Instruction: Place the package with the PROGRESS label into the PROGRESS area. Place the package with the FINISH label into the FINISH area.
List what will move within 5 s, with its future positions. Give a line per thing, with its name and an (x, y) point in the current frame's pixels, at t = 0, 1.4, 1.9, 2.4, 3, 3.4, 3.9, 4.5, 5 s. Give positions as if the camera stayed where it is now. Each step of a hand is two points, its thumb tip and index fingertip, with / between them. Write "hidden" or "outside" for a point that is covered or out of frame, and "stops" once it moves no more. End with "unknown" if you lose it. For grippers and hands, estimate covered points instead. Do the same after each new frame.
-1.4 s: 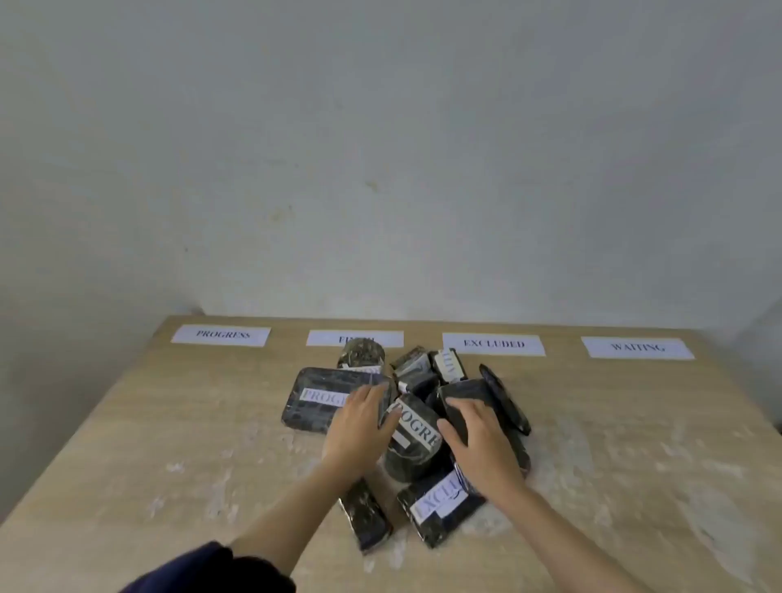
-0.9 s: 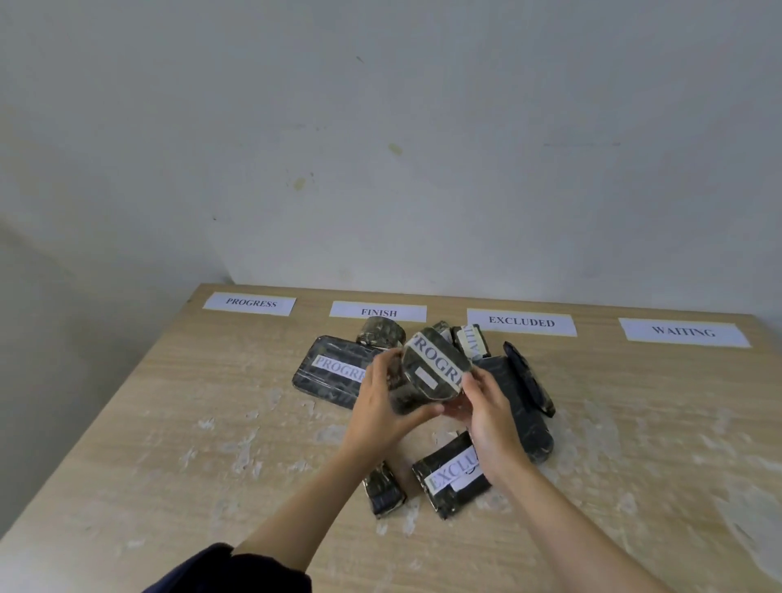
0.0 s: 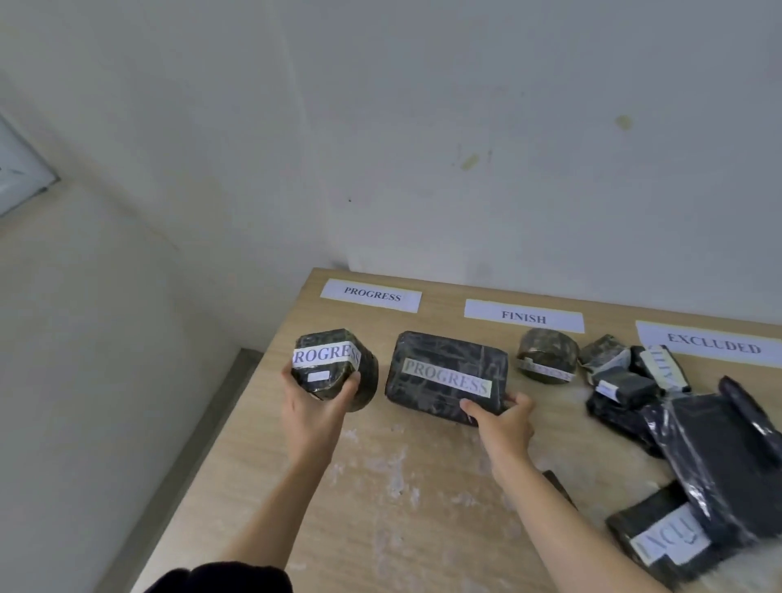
tall octagonal PROGRESS package: (334, 366) (355, 308) stops
large rectangular PROGRESS package: (447, 378) (339, 375) (336, 369) stops
round PROGRESS package: (547, 356) (532, 350) (428, 376) (315, 456) (327, 448) (329, 437) (314, 430) stops
narrow EXCLUDED package: (558, 488) (558, 488) (558, 488) (558, 488) (558, 488) (551, 501) (518, 448) (545, 379) (637, 316)
small square black FINISH package: (626, 388) (626, 388) (626, 388) (626, 388) (626, 388) (626, 388) (626, 388) (618, 387) outside
left hand: (358, 375)/(306, 356) (354, 415)/(340, 383) (393, 388)/(388, 376) (313, 469)/(297, 470) (317, 441)/(293, 427) (339, 468)/(324, 443) (413, 442)/(410, 423) (536, 380)/(508, 375) (633, 327)/(612, 323)
right hand: (462, 401)/(501, 397) (500, 356)/(527, 327) (441, 368)/(445, 364) (428, 451)/(428, 453) (522, 473)/(523, 460) (534, 517)/(554, 480) (526, 447)/(511, 449) (615, 401)/(624, 367) outside

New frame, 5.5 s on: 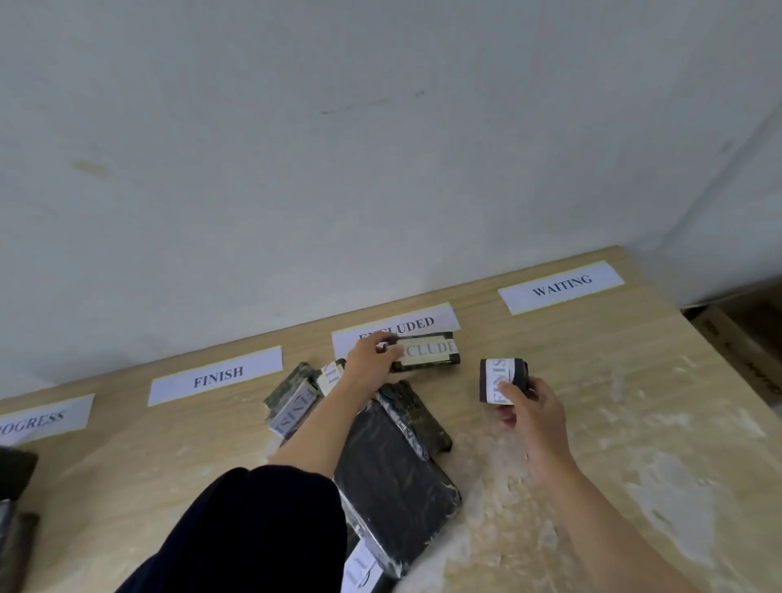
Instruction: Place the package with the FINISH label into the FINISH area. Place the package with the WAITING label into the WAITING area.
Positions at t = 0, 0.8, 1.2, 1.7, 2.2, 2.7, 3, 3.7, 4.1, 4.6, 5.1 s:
small square black FINISH package: (505, 380) (332, 356) (200, 409) (203, 413) (211, 428) (221, 414) stops
small boxy WAITING package: (331, 378) (331, 378) (324, 380) (324, 365) (304, 385) (398, 357) (528, 380) (575, 330) (581, 311) stops
flat black WAITING pouch: (417, 417) (417, 417) (417, 417) (417, 417) (417, 417) (417, 417) (431, 416) (485, 336) (504, 352) (584, 385) (605, 364)
left hand: (401, 344)/(402, 337) (321, 351)/(321, 351) (192, 397)/(186, 395) (201, 408)/(191, 390) (210, 456)/(210, 427) (305, 391)/(299, 371) (436, 463)/(428, 396) (464, 320)/(466, 338) (476, 340)/(482, 347) (445, 392)/(439, 380) (388, 421)/(361, 399)
right hand: (501, 383)/(505, 379) (376, 353)/(384, 336) (321, 388)/(316, 350) (323, 386)/(316, 336) (286, 410)/(294, 357) (376, 355)/(422, 348) (513, 359)/(532, 368) (560, 344)/(596, 319) (564, 300)/(569, 299) (575, 385)/(631, 381) (567, 386)/(579, 359)

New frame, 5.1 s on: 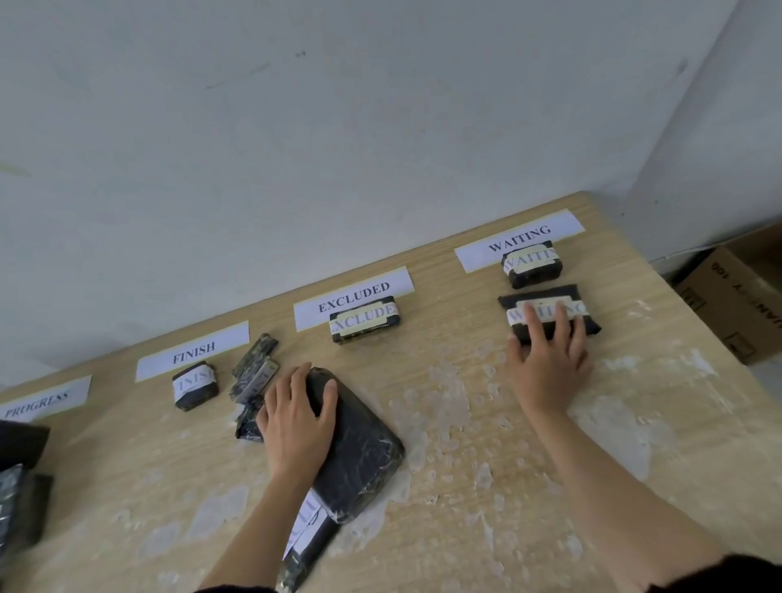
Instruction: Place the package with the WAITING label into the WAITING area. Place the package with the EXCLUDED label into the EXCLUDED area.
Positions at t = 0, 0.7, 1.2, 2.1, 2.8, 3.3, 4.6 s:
large rectangular EXCLUDED package: (340, 443) (321, 459) (219, 444) (403, 374) (368, 372) stops
flat black EXCLUDED pouch: (308, 533) (308, 533) (308, 533) (316, 481) (296, 491) (299, 433) (395, 449)
crinkled oblong WAITING package: (249, 422) (249, 422) (249, 422) (249, 422) (249, 422) (249, 422) (246, 483)
left hand: (330, 381)/(309, 364) (303, 400)/(285, 387) (128, 460)/(167, 448) (316, 539)/(284, 454) (280, 542)/(265, 469) (219, 468)/(218, 424) (256, 515)/(224, 463)
right hand: (513, 339)/(527, 311) (333, 462)/(359, 429) (251, 467)/(218, 449) (431, 383)/(456, 387) (329, 406)/(351, 378) (325, 405)/(324, 380) (223, 475)/(244, 466)

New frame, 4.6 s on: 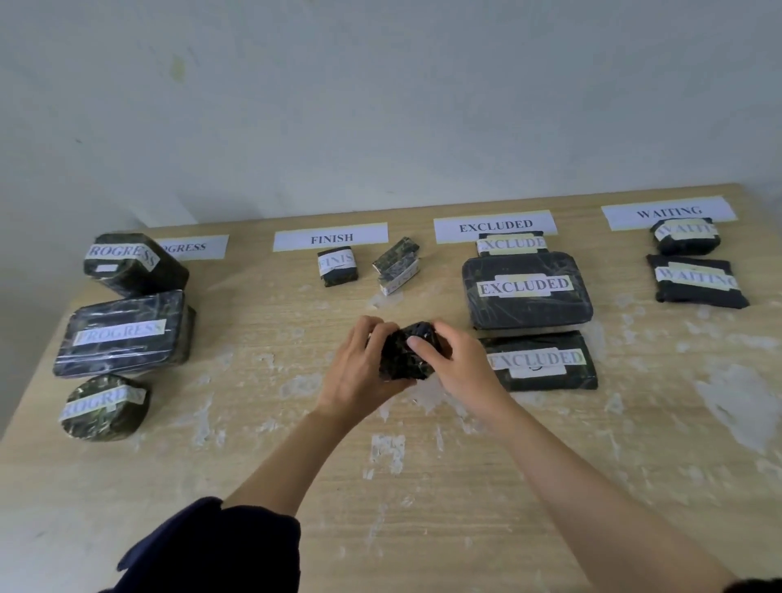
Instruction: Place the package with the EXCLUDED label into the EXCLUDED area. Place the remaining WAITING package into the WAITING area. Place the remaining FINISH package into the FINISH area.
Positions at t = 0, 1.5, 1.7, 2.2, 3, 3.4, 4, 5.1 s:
crinkled oblong WAITING package: (412, 351) (518, 296) (597, 297) (679, 344) (713, 321) (705, 321) stops
small pale FINISH package: (400, 275) (409, 266) (449, 242) (620, 292) (623, 298) (534, 290) (335, 308) (336, 290)
slim dark FINISH package: (395, 256) (395, 256) (395, 256) (395, 256) (395, 256) (395, 256) (395, 256) (402, 287)
left hand: (415, 380)/(397, 329) (417, 266)/(399, 271) (453, 244)/(442, 243) (631, 294)/(610, 293) (629, 298)/(610, 290) (520, 277)/(524, 282) (326, 349)/(299, 321) (318, 346)/(303, 319)
right hand: (409, 334)/(414, 336) (509, 304)/(537, 274) (593, 301)/(621, 281) (710, 373)/(703, 329) (679, 314)/(672, 302) (549, 278)/(559, 266) (334, 299)/(330, 296) (399, 294)/(399, 290)

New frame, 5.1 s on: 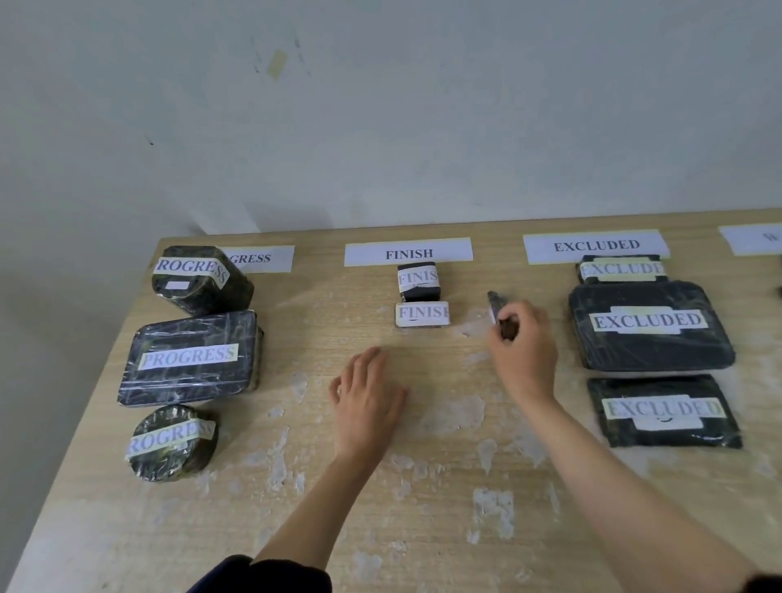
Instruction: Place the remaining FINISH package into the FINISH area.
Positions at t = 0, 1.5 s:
slim dark FINISH package: (501, 315) (459, 393)
left hand: (408, 380)/(385, 346) (455, 401)/(448, 397)
right hand: (498, 323)/(499, 320) (500, 431)/(500, 386)

